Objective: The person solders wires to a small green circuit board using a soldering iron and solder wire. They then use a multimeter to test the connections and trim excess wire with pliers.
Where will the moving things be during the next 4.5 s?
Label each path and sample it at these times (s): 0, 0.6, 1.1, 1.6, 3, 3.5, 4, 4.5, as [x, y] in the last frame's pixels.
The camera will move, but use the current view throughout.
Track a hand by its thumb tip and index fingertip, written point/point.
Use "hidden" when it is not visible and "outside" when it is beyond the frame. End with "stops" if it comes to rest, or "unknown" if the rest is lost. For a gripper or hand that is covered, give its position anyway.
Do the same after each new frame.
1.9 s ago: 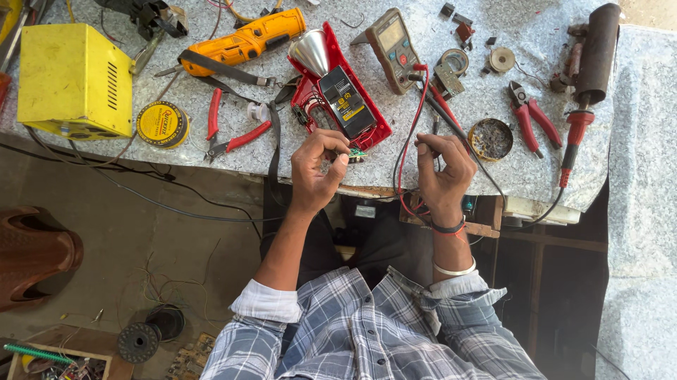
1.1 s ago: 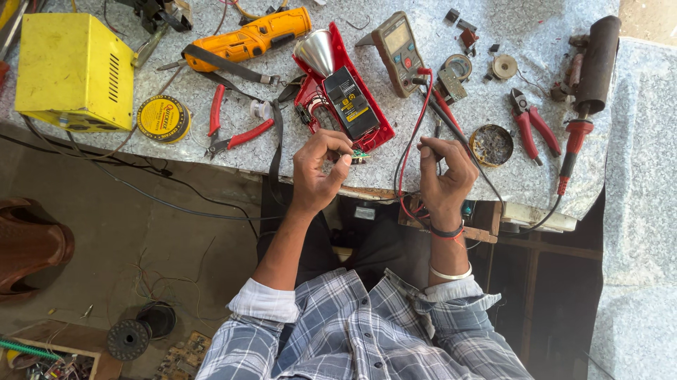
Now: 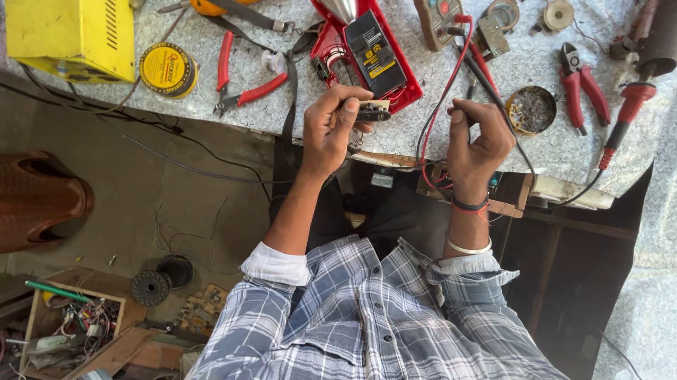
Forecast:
left hand: [355, 101]/[369, 96] [366, 109]/[372, 104] [366, 110]/[372, 105] [365, 111]/[371, 105] stops

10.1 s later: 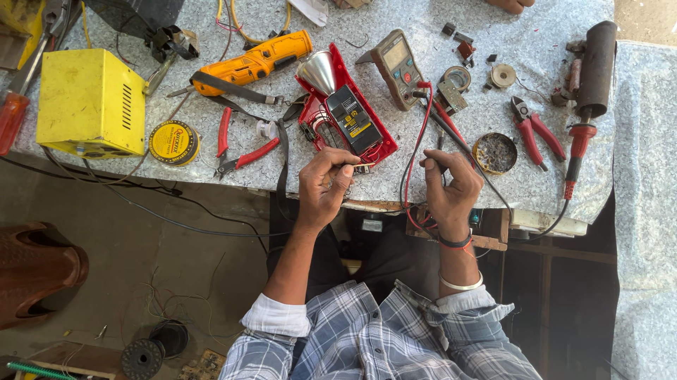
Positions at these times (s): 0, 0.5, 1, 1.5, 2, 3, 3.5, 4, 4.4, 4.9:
right hand: [427, 158]/[428, 151] [427, 157]/[426, 151] [425, 157]/[425, 151] [425, 158]/[426, 151] [425, 158]/[426, 152] [426, 158]/[426, 152] [425, 158]/[426, 153] [425, 159]/[425, 152] [402, 164]/[402, 156] [407, 168]/[407, 161]

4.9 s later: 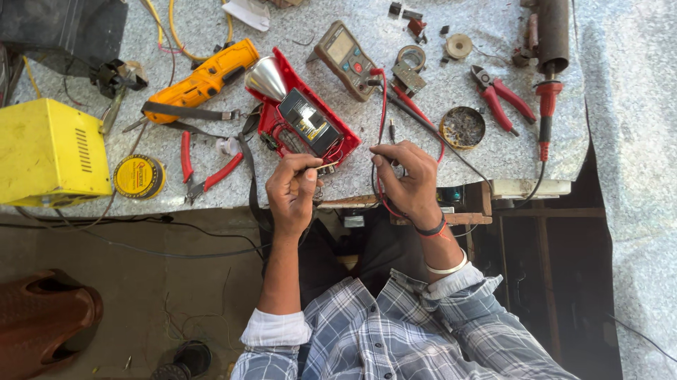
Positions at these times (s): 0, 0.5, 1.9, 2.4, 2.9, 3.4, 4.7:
small green circuit board: [326, 169] [333, 162] [278, 156] [317, 166] [331, 153] [328, 149] [317, 157]
left hand: [313, 169]/[318, 163] [317, 165]/[324, 158] [277, 165]/[278, 152] [303, 170]/[310, 164] [318, 156]/[324, 149] [319, 142]/[321, 131] [275, 375]/outside
right hand: [376, 158]/[375, 150] [384, 151]/[380, 143] outside [490, 265]/[488, 255] [407, 242]/[405, 236] [373, 219]/[370, 212] [291, 285]/[289, 272]

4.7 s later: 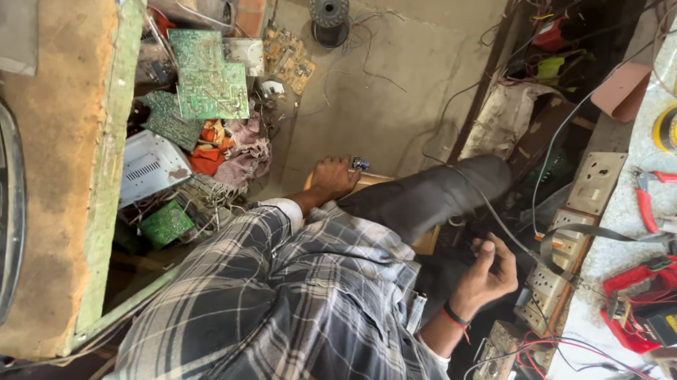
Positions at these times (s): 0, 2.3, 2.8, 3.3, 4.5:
red circuit board: hidden hidden [491, 44] [592, 303] [526, 236]
right hand: [486, 239]/[488, 234] [406, 136]/[412, 139] [487, 127]/[489, 119] [534, 325]/[551, 312] [492, 258]/[510, 247]

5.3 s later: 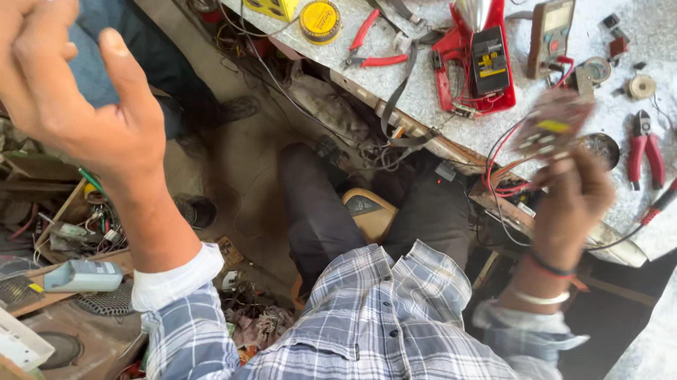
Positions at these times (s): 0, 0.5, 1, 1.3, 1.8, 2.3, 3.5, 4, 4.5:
small component with wire leads: hidden hidden hidden [394, 134] [452, 183] [454, 189] [455, 202] [448, 206] [446, 204]
right hand: [562, 160]/[561, 152] [579, 81]/[595, 71] [571, 80]/[602, 60] [514, 154]/[533, 115] [460, 177]/[469, 168] [473, 188]/[480, 178] [467, 201]/[482, 194] [451, 215]/[467, 202] [435, 219]/[451, 202]

